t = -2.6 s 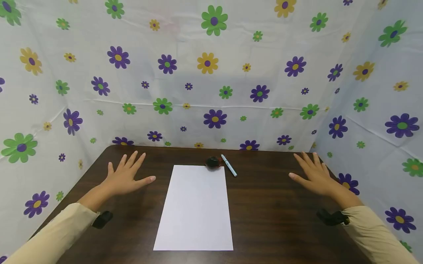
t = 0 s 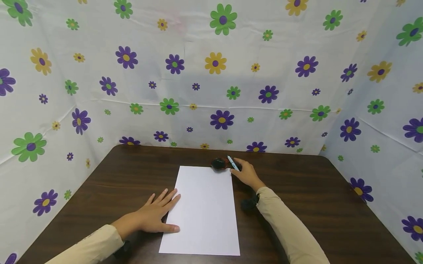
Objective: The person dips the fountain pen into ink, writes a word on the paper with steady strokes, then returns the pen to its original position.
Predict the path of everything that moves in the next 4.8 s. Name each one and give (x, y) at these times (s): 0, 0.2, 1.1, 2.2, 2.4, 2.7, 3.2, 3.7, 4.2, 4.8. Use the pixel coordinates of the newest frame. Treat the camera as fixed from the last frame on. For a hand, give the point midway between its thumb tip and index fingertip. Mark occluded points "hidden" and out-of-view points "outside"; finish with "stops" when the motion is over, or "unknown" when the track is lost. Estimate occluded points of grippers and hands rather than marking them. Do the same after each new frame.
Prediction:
light blue fountain pen: (235, 166) (235, 165) (234, 164) (232, 162) (235, 160) (242, 157) (245, 160) (241, 160) (234, 159) (228, 159)
right hand: (233, 164) (233, 164) (232, 163) (234, 156) (234, 156) (235, 156) (236, 159) (231, 161) (226, 164) (222, 163)

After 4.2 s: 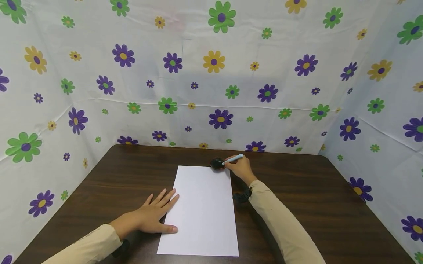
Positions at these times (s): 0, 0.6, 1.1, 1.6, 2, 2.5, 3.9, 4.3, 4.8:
light blue fountain pen: (233, 159) (227, 159) (229, 160) (227, 159) (228, 160) (230, 161) (206, 181) (204, 183) (203, 183)
right hand: (225, 164) (221, 162) (222, 164) (222, 162) (221, 164) (222, 162) (198, 189) (195, 192) (195, 192)

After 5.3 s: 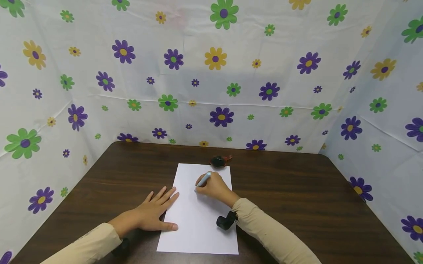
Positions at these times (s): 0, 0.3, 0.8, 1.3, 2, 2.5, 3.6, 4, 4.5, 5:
light blue fountain pen: (203, 180) (207, 180) (215, 179) (222, 179) (220, 174) (213, 173) (213, 180) (211, 187) (207, 193) (207, 194)
right hand: (196, 189) (200, 189) (208, 189) (214, 188) (211, 181) (206, 180) (204, 187) (203, 193) (199, 201) (198, 201)

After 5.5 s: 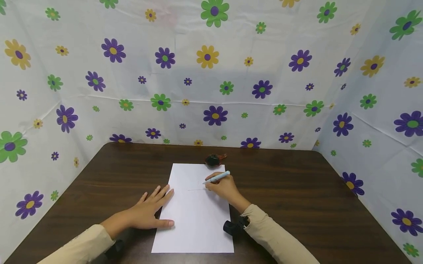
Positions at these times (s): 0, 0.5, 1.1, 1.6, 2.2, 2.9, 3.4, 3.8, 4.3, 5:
light blue fountain pen: (217, 177) (213, 173) (211, 173) (209, 174) (209, 180) (202, 193) (200, 194) (208, 185) (206, 186) (212, 193)
left hand: (172, 208) (184, 205) unknown
right hand: (205, 184) (202, 181) (201, 180) (200, 181) (199, 187) (192, 201) (189, 202) (198, 192) (197, 192) (204, 202)

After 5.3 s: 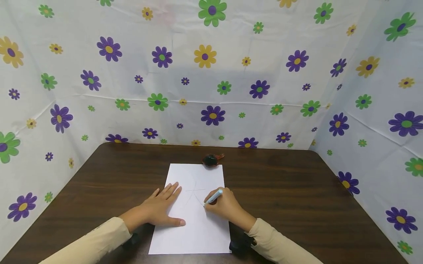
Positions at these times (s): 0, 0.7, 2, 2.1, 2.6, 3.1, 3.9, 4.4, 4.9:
light blue fountain pen: (213, 197) (216, 199) (237, 170) (239, 170) (247, 171) (246, 173) (240, 163) (227, 160) hidden
right hand: (206, 206) (207, 209) (223, 174) (226, 173) (239, 167) (245, 163) (239, 161) (228, 162) unknown

